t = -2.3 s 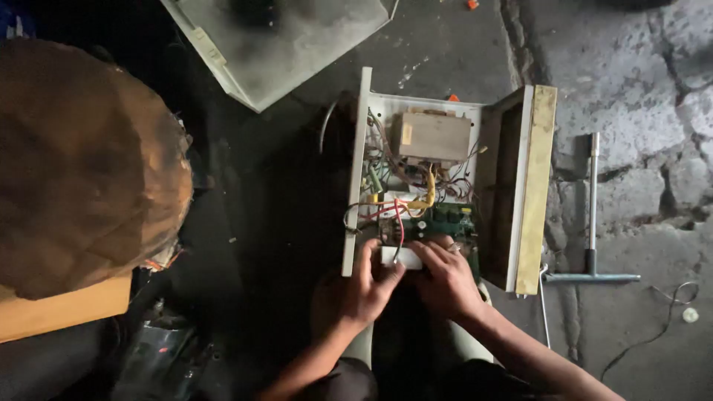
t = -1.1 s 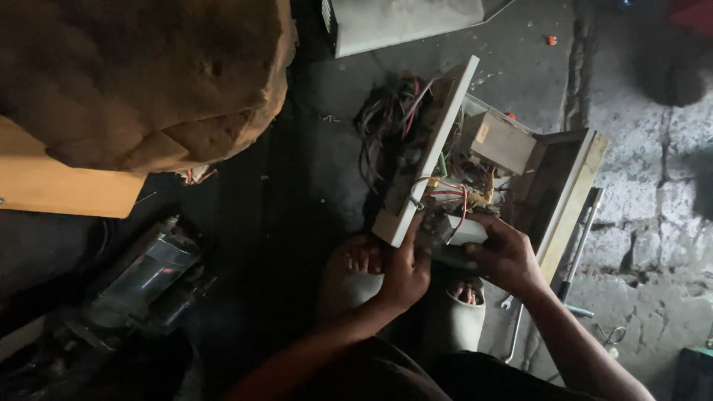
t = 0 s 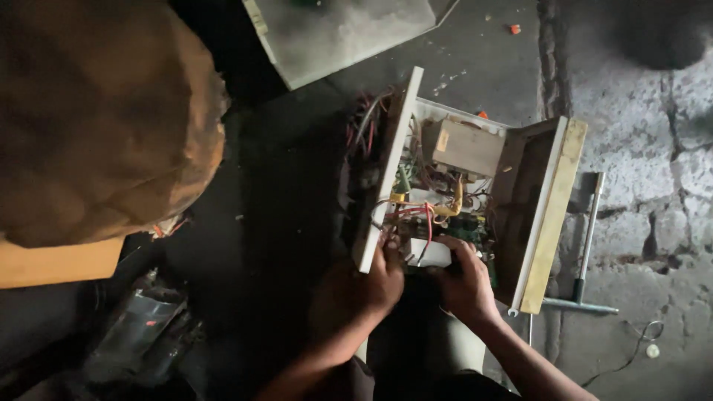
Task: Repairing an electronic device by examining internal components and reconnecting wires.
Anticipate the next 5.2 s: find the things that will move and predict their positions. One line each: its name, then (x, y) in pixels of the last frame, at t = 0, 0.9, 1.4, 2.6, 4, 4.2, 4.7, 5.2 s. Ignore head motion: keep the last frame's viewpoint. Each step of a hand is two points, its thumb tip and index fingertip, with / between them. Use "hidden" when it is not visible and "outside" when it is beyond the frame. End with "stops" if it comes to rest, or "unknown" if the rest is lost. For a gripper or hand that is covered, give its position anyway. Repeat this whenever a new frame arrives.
green circuit board with white heatsink: (441, 239) (439, 240) (443, 241) (461, 247) (460, 246) (445, 247) (457, 285) (450, 266)
left hand: (393, 242)/(387, 229) (391, 240)/(391, 230) (400, 251)/(402, 241) (419, 282)/(414, 237) (411, 289)/(417, 253) (396, 278)/(400, 257) (406, 305)/(407, 285) (393, 286)/(398, 267)
right hand: (432, 271)/(439, 240) (431, 282)/(430, 257) (426, 277)/(430, 252) (446, 267)/(462, 232) (467, 305)/(464, 275) (573, 384)/(541, 333) (444, 341)/(451, 339) (413, 308)/(407, 299)

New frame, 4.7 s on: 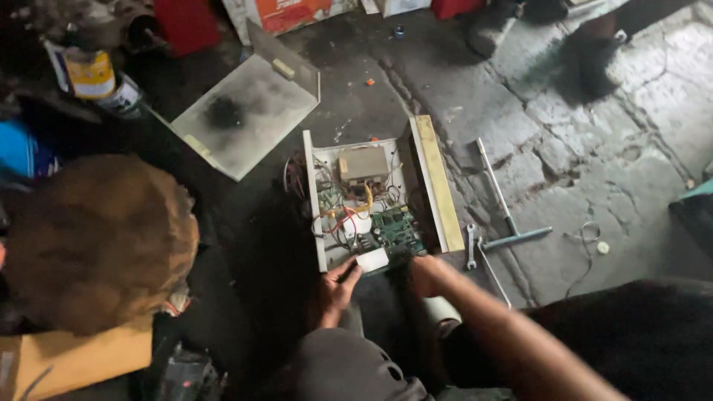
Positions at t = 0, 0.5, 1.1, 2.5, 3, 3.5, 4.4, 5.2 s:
green circuit board with white heatsink: (387, 238) (382, 230) (383, 222) (374, 217) (370, 217) (368, 217) (367, 223) (363, 217)
left hand: (359, 269)/(356, 257) (352, 266)/(350, 252) (345, 266)/(352, 247) (341, 262)/(350, 241) (341, 261)/(348, 243) (338, 259)/(347, 241) (333, 263)/(338, 247) (330, 274)/(333, 277)
right hand: (413, 286)/(421, 283) (373, 272)/(368, 270) (363, 265)/(364, 267) (357, 258)/(356, 262) (354, 260)/(355, 267) (356, 260)/(355, 265) (354, 261)/(355, 264) (372, 285)/(373, 288)

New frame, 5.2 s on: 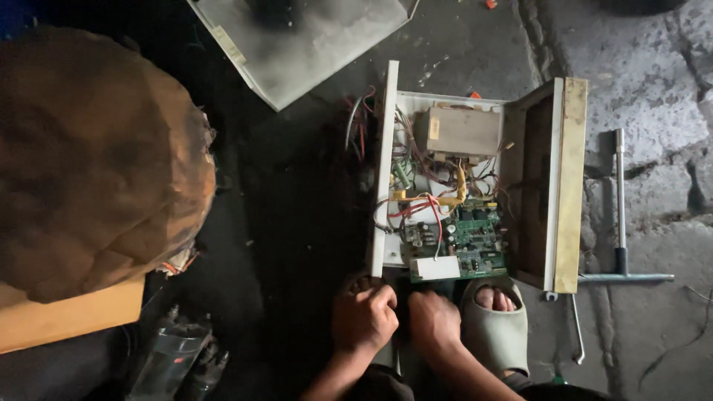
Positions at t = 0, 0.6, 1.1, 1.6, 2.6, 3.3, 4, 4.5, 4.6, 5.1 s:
green circuit board with white heatsink: (457, 241) (457, 241) (457, 241) (457, 241) (468, 253) (450, 245) (440, 248) (451, 254) (454, 260) (459, 262)
left hand: (382, 300)/(387, 307) (381, 296)/(385, 301) (381, 296)/(386, 301) (382, 296)/(383, 302) (417, 299)/(409, 259) (392, 236)/(392, 246) (409, 271)/(403, 242) (408, 261)/(412, 250) (407, 263)/(416, 259) (401, 259)/(410, 253)
right hand: (418, 311)/(419, 314) (418, 307)/(417, 310) (418, 311)/(417, 310) (418, 307)/(417, 311) (490, 310)/(494, 307) outside (561, 324)/(571, 328) (555, 311)/(563, 319) (556, 307)/(563, 310) (511, 368)/(514, 358)

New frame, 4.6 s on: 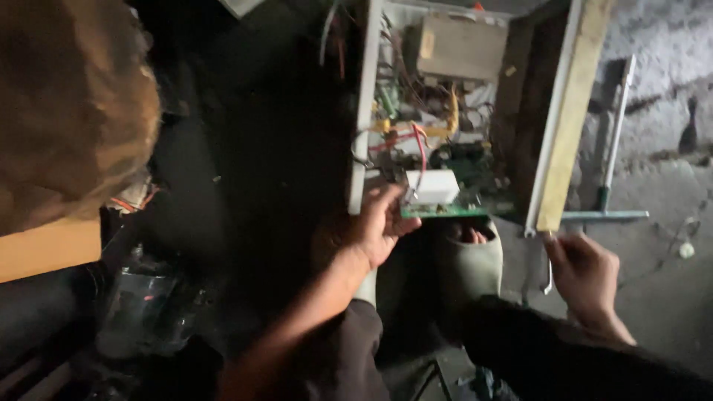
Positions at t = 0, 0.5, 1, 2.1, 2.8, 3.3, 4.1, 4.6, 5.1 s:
left hand: (398, 186)/(409, 183) (393, 179)/(403, 174) (385, 172)/(410, 176) (389, 211)/(405, 197) (395, 219)/(413, 198) (416, 218)/(412, 206) (414, 217)/(407, 188) (377, 182)/(383, 185) (387, 207)/(379, 208)
right hand: (549, 239)/(555, 242) (494, 295)/(497, 286) (486, 304)/(490, 290) (489, 297)/(496, 292) (494, 300)/(502, 294) (490, 303)/(497, 294) (492, 306)/(499, 300) (560, 267)/(556, 268) (600, 241)/(607, 211)

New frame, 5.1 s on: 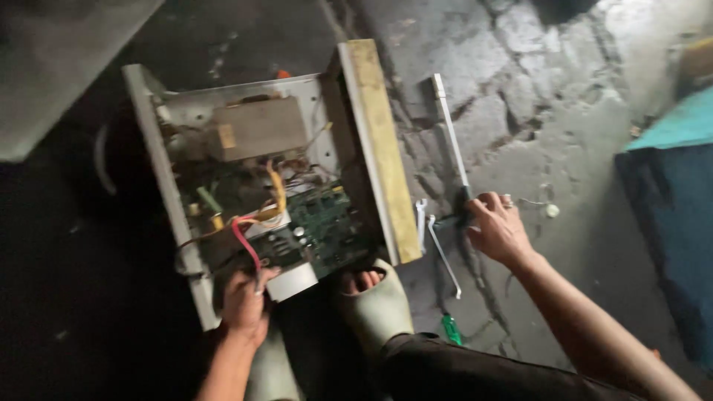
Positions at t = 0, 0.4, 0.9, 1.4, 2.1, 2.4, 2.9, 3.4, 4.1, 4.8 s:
green circuit board with white heatsink: (312, 239) (313, 239) (304, 244) (297, 245) (300, 237) (293, 242) stops
small open-end spanner: (421, 225) (421, 225) (441, 242) (466, 264) (277, 263) (287, 257) (283, 258) (278, 254) (282, 265) (293, 274)
left hand: (271, 274)/(264, 277) (273, 271)/(271, 269) (271, 279)/(268, 253) (268, 276)/(268, 249) (266, 260)/(283, 260) (285, 268)/(286, 245) (276, 271)/(270, 251) (277, 280)/(267, 256) (263, 272)/(276, 254) (275, 271)/(275, 252)
right hand: (472, 232)/(468, 205) (442, 246)/(438, 238) (417, 251)/(426, 253) (435, 281)/(436, 282) (271, 306)/(276, 295) (310, 288)/(284, 268) (305, 287)/(278, 263) (308, 285)/(275, 263) (302, 283)/(277, 263) (307, 289)/(278, 266)

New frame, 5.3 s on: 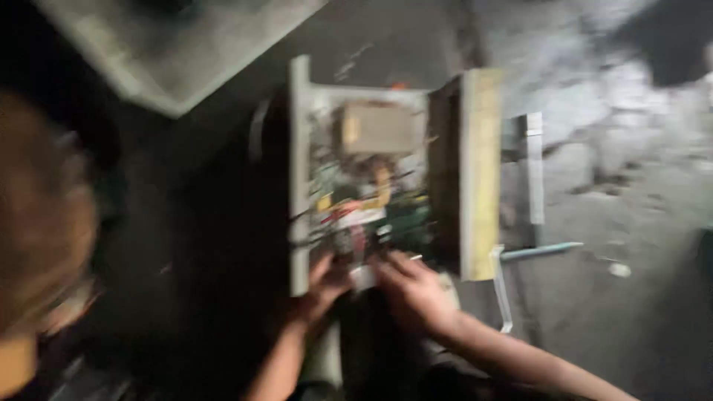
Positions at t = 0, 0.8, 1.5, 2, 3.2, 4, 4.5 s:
small open-end spanner: (354, 276) (362, 285) (360, 295) (370, 320) (483, 297) (469, 289) (467, 289)
left hand: (349, 279)/(344, 255) (375, 278)/(354, 242) (369, 273)/(357, 243) (370, 326)/(375, 330) (345, 268)/(336, 256) (351, 275)/(336, 251) (366, 283)/(346, 257)
right hand: (388, 290)/(371, 265) (396, 292)/(380, 260) (390, 287)/(382, 259) (394, 284)/(387, 257) (490, 312)/(492, 305) (472, 304)/(473, 299) (474, 305)/(474, 300)

